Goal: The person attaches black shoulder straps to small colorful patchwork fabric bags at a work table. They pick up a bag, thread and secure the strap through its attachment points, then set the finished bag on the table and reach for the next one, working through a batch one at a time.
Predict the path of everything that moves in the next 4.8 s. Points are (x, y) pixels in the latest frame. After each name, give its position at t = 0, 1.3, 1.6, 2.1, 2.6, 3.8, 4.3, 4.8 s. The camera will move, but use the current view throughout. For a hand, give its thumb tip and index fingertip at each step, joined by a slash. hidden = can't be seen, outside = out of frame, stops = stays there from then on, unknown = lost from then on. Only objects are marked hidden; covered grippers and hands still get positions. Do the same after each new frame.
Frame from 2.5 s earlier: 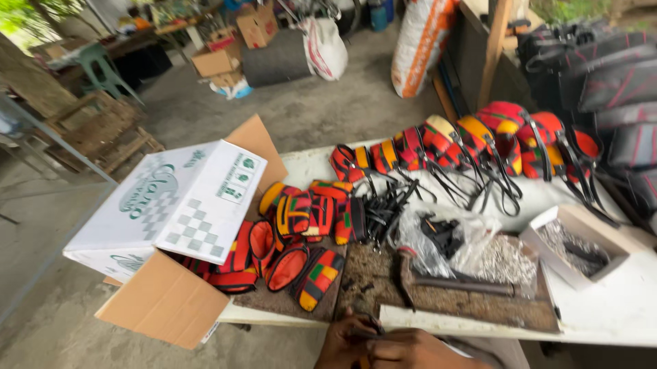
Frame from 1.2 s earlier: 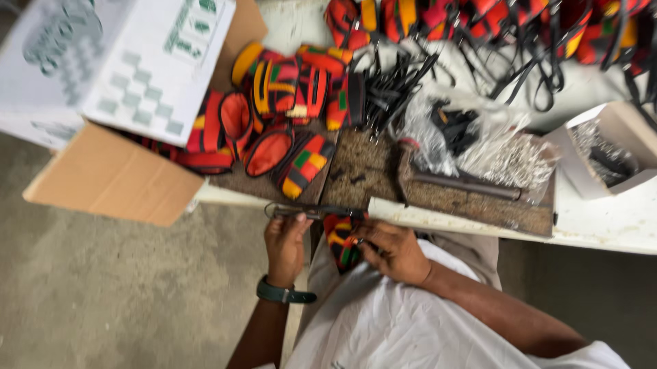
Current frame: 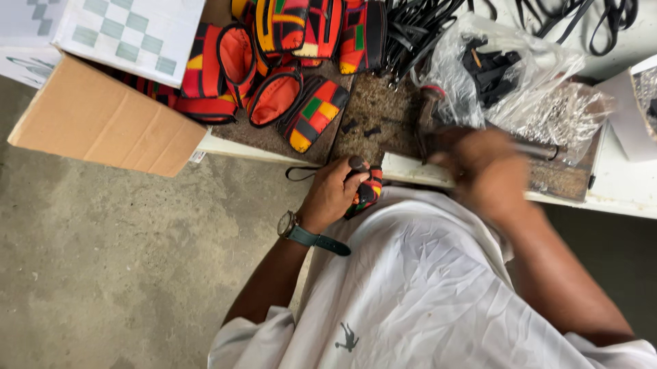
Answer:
patchwork pouch with black strap: (366, 191) (369, 197) (369, 195) (368, 198) (384, 185) (442, 70) (455, 89) (437, 73)
claw hammer: (477, 144) (467, 88) (453, 134) stops
metal rivet punch: (356, 165) (362, 173) (355, 169) (355, 168) (344, 98) hidden hidden hidden
left hand: (364, 173)/(361, 164) (366, 179)/(365, 174) (365, 175)/(365, 168) (363, 167)/(362, 160) (354, 108)/(349, 109) (420, 105)/(402, 54) (407, 109)/(415, 73) (410, 107)/(398, 60)
right hand: (429, 167)/(441, 159) (570, 75)/(558, 73) (467, 151)/(458, 119) (401, 211)/(393, 176) (423, 193)/(426, 174) (578, 22)/(551, 17) (595, 34)/(565, 30) (575, 47)/(549, 52)

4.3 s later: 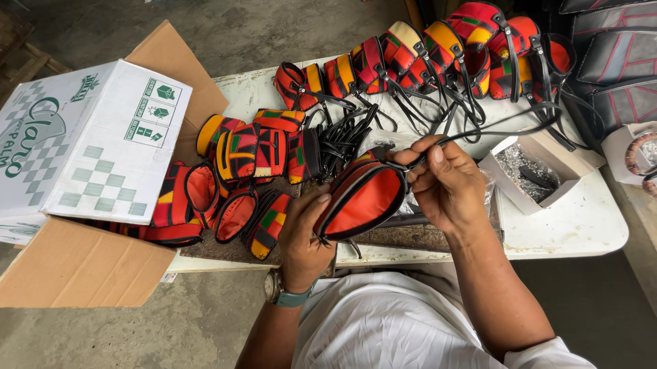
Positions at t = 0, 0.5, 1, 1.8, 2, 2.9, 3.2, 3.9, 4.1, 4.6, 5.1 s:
patchwork pouch with black strap: (361, 197) (350, 186) (357, 198) (377, 204) (374, 203) (337, 199) (349, 178) (340, 117) (285, 74) (243, 57) (258, 66)
left hand: (333, 215)/(325, 194) (335, 213)/(319, 181) (331, 207)/(328, 189) (353, 231)/(342, 203) (358, 223)/(347, 195) (316, 213)/(306, 189) (328, 186)/(306, 156) (348, 146)/(345, 116) (295, 99)/(289, 74) (276, 72)/(268, 52) (279, 77)/(263, 55)
right hand: (438, 149)/(419, 148) (433, 155)/(420, 160) (438, 162)/(423, 165) (455, 167)/(438, 166) (413, 197)/(413, 175) (475, 155)/(465, 173) (362, 201)/(366, 165) (365, 162)/(365, 126) (376, 156)/(378, 121) (446, 177)/(441, 132) (515, 232)/(503, 182)

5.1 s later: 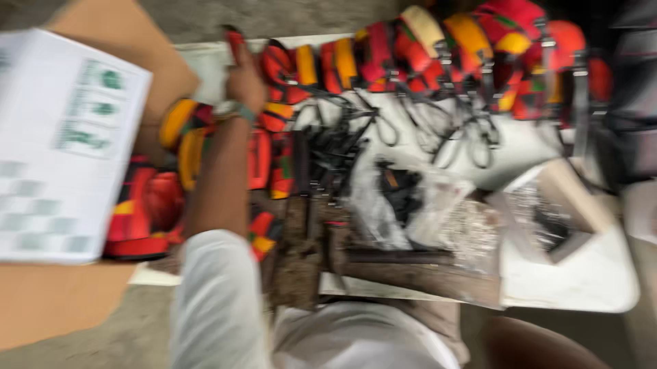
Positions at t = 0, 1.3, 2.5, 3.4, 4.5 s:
patchwork pouch with black strap: (236, 47) (225, 63) (230, 87) stops
patchwork pouch with orange band: (275, 116) (275, 116) (339, 175) (354, 253) (312, 267)
left hand: (262, 70)/(242, 39) (258, 102)/(232, 82) (305, 210)/(286, 174) (362, 299)/(327, 236) (324, 289)/(297, 254)
right hand: outside (455, 277)/(448, 246) (402, 273)/(440, 209) (379, 274)/(371, 258) (451, 237)/(466, 232)

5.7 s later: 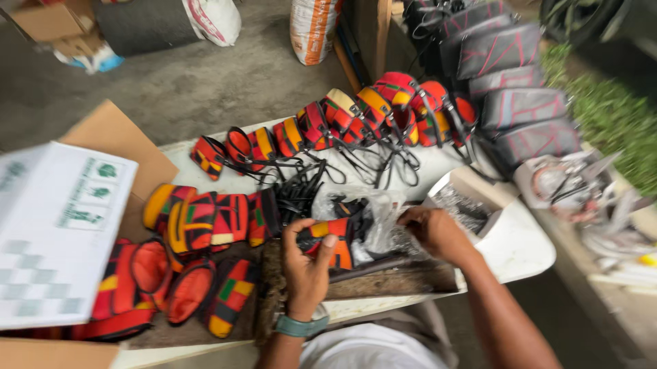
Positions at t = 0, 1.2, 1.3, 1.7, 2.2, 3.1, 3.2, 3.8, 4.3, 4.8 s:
patchwork pouch with orange band: (326, 243) (338, 245) (338, 243) (333, 244) (347, 213) (327, 248) (333, 247) (326, 250) (328, 247) (330, 245)
left hand: (331, 236)/(313, 222) (347, 236)/(325, 223) (347, 236)/(324, 225) (344, 246)/(319, 222) (385, 192)/(374, 156) (337, 244)/(322, 227) stops
right hand: (409, 227)/(402, 223) (360, 237)/(370, 222) (365, 238)/(374, 223) (355, 246)/(370, 229) (382, 224)/(388, 202) (404, 233)/(408, 228) (401, 230)/(403, 227) (399, 233)/(402, 229) (403, 227)/(407, 223) (381, 235)/(376, 231)

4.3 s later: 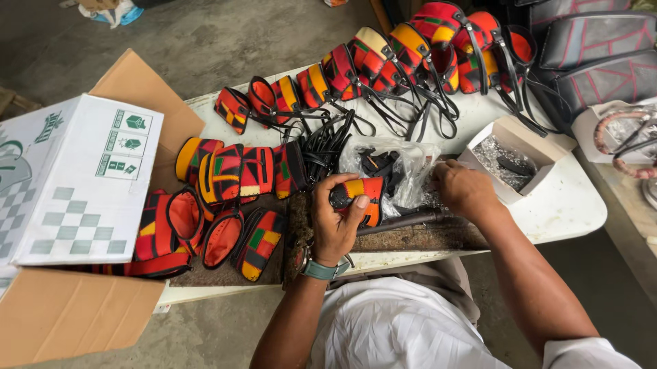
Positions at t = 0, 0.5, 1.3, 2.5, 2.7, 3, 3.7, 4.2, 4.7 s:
patchwork pouch with orange band: (357, 199) (358, 196) (362, 201) (368, 215) (369, 211) (362, 207) (345, 189) stops
black looped strap: hidden hidden hidden (312, 168) (315, 159) (306, 149) (348, 257) (346, 270) (339, 268)
small black leather tab: hidden hidden hidden hidden hidden hidden hidden (383, 163) (398, 143)
left hand: (363, 199)/(347, 178) (365, 196)/(348, 176) (366, 197)/(350, 179) (326, 183)/(319, 183) (332, 174)/(326, 175) (318, 158)/(311, 160) (358, 231)/(351, 217) (357, 227)/(363, 218) (345, 221)/(351, 213)
right hand: (437, 181)/(441, 176) (413, 188)/(407, 184) (387, 190)/(401, 181) (404, 224)/(401, 210) (397, 218)/(398, 207) (391, 216)/(393, 206) (382, 223)/(378, 220) (391, 170)/(384, 163) (401, 147)/(395, 144)

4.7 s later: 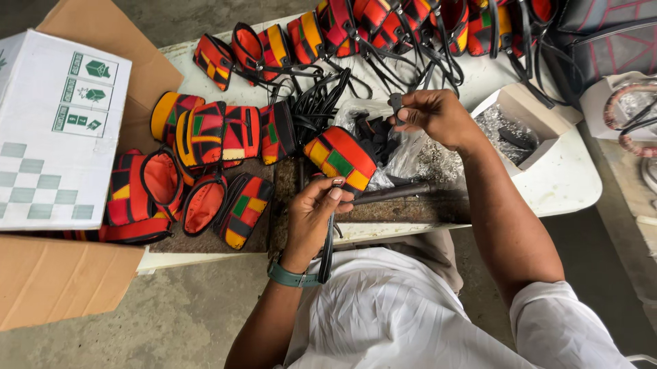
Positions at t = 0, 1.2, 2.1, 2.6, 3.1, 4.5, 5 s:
black looped strap: (328, 238) (355, 205) (362, 199) (363, 199) (360, 212) (355, 219) (354, 213)
small black leather tab: (396, 108) (386, 151) (385, 160) (384, 160) (387, 172) (387, 188) (371, 200)
left hand: (336, 190)/(343, 182) (356, 169)/(357, 158) (373, 177)/(371, 166) (380, 177)/(379, 169) (355, 169)/(359, 162) (359, 188)/(367, 178) (363, 210)/(365, 196)
right hand: (400, 112)/(394, 108) (400, 144)/(400, 130) (390, 155)/(397, 144) (391, 160)/(401, 135) (382, 183)/(385, 170) (384, 197)/(385, 189) (373, 202)/(381, 200)

